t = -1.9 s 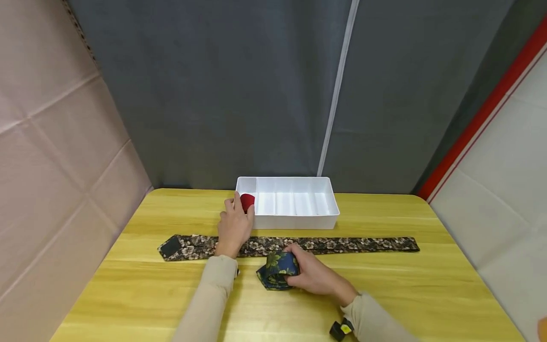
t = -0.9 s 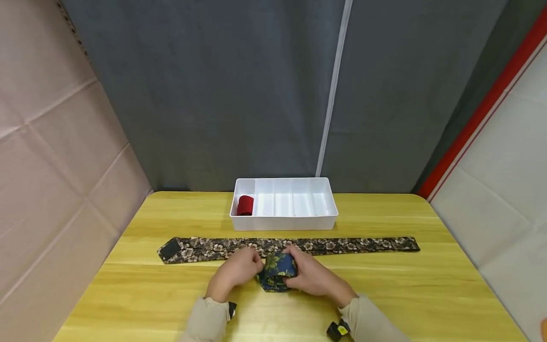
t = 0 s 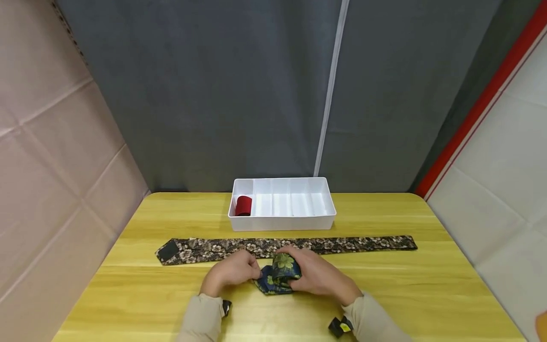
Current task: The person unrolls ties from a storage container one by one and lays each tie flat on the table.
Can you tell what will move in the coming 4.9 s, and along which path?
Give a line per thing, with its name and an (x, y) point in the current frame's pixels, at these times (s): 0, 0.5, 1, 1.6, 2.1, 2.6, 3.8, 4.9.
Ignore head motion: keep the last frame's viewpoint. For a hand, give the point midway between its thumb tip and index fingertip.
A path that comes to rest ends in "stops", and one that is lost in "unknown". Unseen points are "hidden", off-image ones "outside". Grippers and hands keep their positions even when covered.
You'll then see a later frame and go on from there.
blue tie with green floral pattern: (281, 274) (281, 277) (280, 278) (282, 279) (284, 280) (287, 280) (293, 279) (299, 280)
right hand: (283, 269) (283, 273) (282, 275) (288, 277) (295, 279) (302, 279) (314, 280) (330, 276)

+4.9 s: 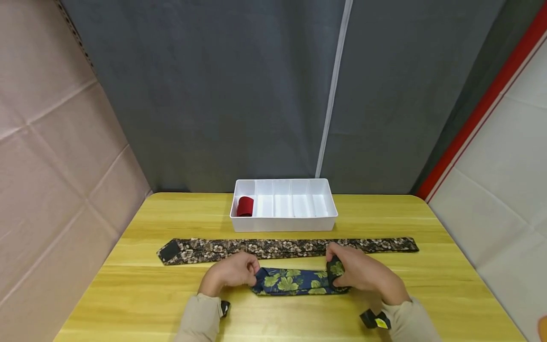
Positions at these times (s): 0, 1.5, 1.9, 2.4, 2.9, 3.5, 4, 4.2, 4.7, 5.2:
blue tie with green floral pattern: (300, 281) (305, 282) (308, 281) (310, 281) (313, 281) (317, 280) (321, 281) (322, 281) (324, 281) (321, 275)
left hand: (254, 284) (257, 283) (256, 285) (256, 285) (256, 286) (255, 285) (256, 286) (255, 286) (254, 285) (242, 276)
right hand: (331, 277) (341, 284) (350, 285) (358, 284) (366, 283) (373, 282) (382, 282) (387, 281) (392, 281) (390, 277)

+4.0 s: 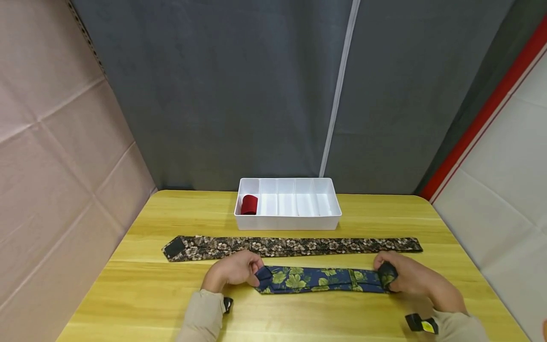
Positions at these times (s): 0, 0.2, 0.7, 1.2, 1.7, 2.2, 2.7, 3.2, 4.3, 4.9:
blue tie with green floral pattern: (325, 279) (326, 279) (328, 280) (325, 273) (279, 264) (243, 273) (234, 279) (233, 278) (240, 278) (245, 279)
left hand: (260, 283) (259, 283) (259, 283) (247, 273) (204, 261) (163, 267) (156, 277) unknown
right hand: (386, 281) (391, 280) (396, 281) (395, 276) (346, 269) (308, 273) (298, 280) (297, 280) (298, 280) (312, 281)

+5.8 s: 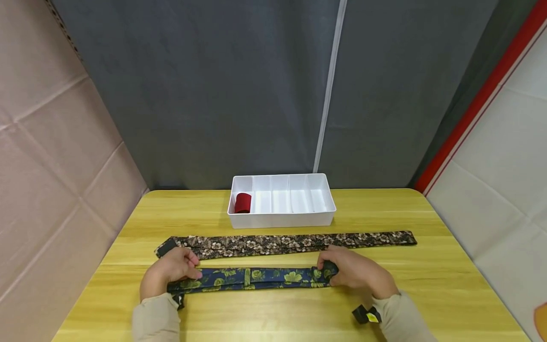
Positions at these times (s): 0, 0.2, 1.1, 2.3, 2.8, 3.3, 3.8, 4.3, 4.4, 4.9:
blue tie with green floral pattern: (248, 278) (250, 278) (255, 279) (262, 278) (267, 278) (271, 278) (273, 278) (275, 278) stops
right hand: (326, 282) (329, 282) (340, 282) (358, 281) (369, 281) (376, 279) (383, 277) (389, 277) (389, 277) (396, 277)

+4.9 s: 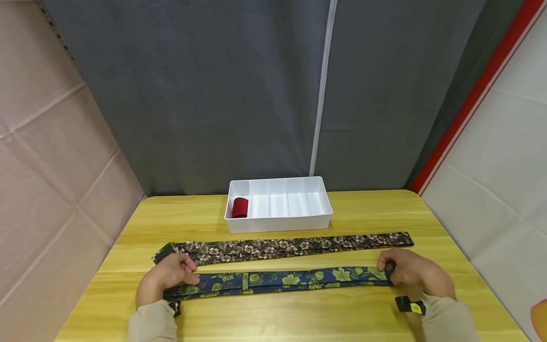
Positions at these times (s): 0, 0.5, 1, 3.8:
blue tie with green floral pattern: (277, 281) (279, 281) (283, 281) (290, 280)
left hand: (194, 278) (194, 278) (195, 277) (199, 256)
right hand: (394, 277) (398, 278) (406, 274) (411, 256)

